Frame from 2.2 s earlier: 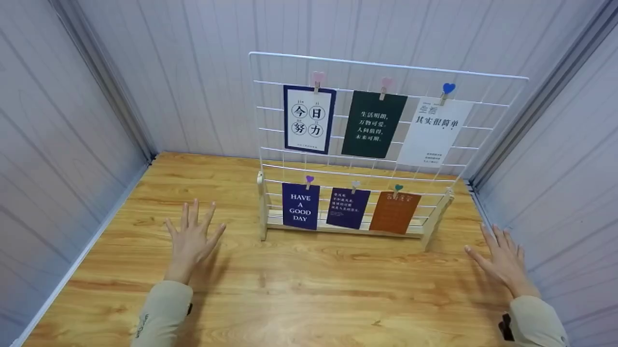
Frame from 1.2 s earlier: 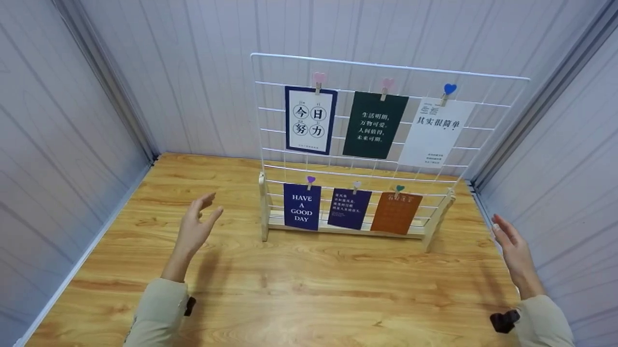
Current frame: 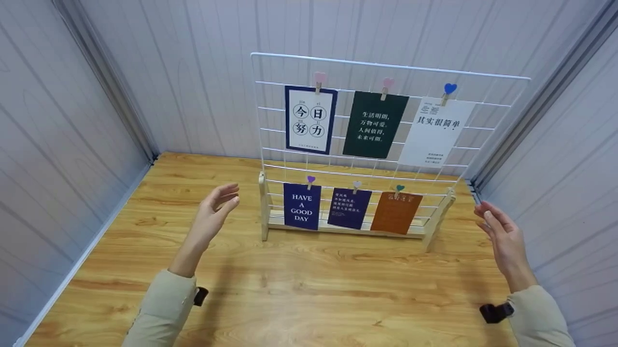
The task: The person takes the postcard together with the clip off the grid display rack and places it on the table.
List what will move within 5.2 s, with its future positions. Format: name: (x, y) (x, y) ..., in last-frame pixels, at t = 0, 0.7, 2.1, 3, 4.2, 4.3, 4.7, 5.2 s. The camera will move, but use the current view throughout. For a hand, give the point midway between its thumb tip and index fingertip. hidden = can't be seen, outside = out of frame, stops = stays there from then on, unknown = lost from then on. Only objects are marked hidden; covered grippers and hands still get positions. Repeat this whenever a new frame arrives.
left hand: (235, 190) (255, 176) (279, 155) (281, 136) (279, 126) stops
right hand: (481, 206) (470, 185) (429, 149) (388, 138) (346, 100) (344, 99) (339, 91) (323, 75)

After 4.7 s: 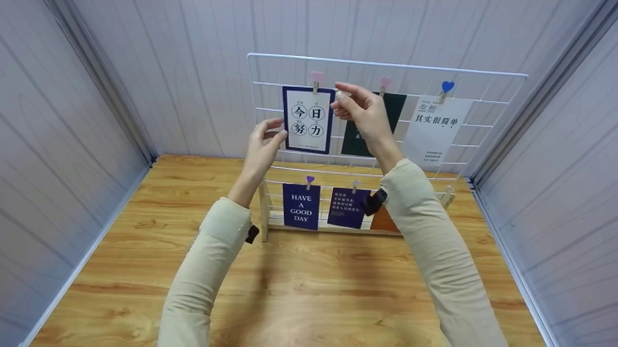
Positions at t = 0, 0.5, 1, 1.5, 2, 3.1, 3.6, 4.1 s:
white postcard with blue border: (308, 120) (309, 121) (309, 122) (309, 122) (310, 124) (306, 129) (301, 140) (298, 151)
pink heart clip: (317, 81) (317, 81) (315, 82) (315, 81) (315, 82) (314, 82) (325, 102) (350, 125)
left hand: (281, 124) (281, 125) (283, 126) (282, 127) (286, 129) (281, 133) (276, 143) (272, 155)
right hand: (337, 91) (320, 75) (315, 72) (315, 73) (311, 73) (311, 73) (324, 94) (349, 115)

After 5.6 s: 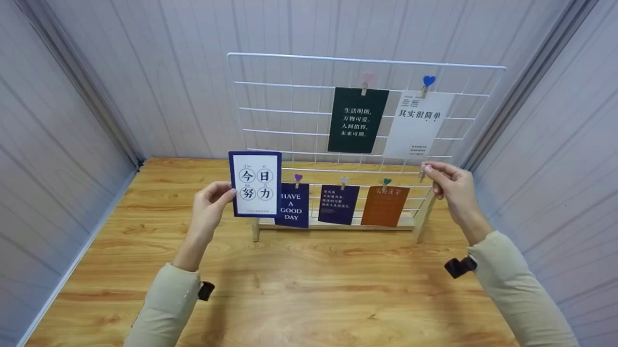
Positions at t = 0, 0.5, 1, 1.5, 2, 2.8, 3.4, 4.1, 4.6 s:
white postcard with blue border: (256, 184) (235, 197) (212, 213) (191, 226) (176, 241) (166, 256) (164, 260) stops
pink heart clip: (422, 173) (449, 191) (471, 214) (484, 229) (490, 244) (488, 261) (486, 266) (485, 264) (483, 261)
left hand: (232, 187) (212, 198) (189, 215) (168, 228) (155, 242) (144, 256) stops
right hand: (421, 165) (448, 183) (471, 208) (482, 224) (486, 239) (484, 256) (486, 263) (486, 259) (484, 257)

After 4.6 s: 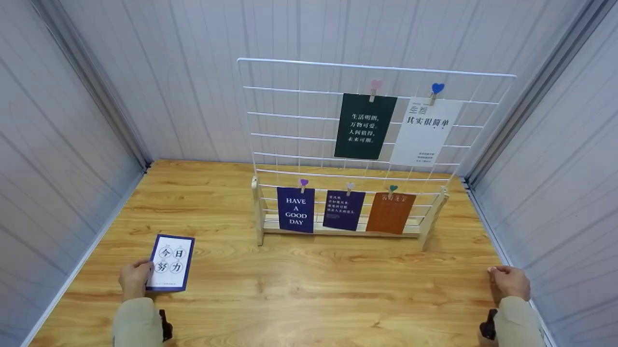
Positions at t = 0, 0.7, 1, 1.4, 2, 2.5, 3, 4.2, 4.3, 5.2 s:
left hand: (147, 261) (140, 260) (145, 236) (171, 212) (196, 198) (213, 194) (234, 193) (280, 190) (283, 190) (309, 184)
right hand: (491, 267) (498, 267) (503, 257) (498, 239) (506, 226) (501, 219) (495, 214) (462, 190) (459, 190) (435, 183)

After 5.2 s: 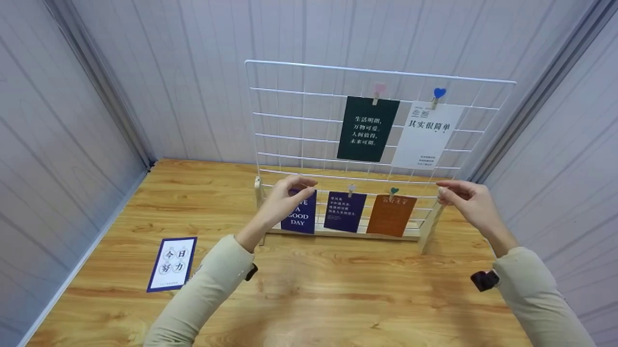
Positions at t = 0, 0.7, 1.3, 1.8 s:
left hand: (312, 184) (321, 172) (325, 160) (329, 152)
right hand: (436, 186) (420, 170) (414, 151) (408, 136)

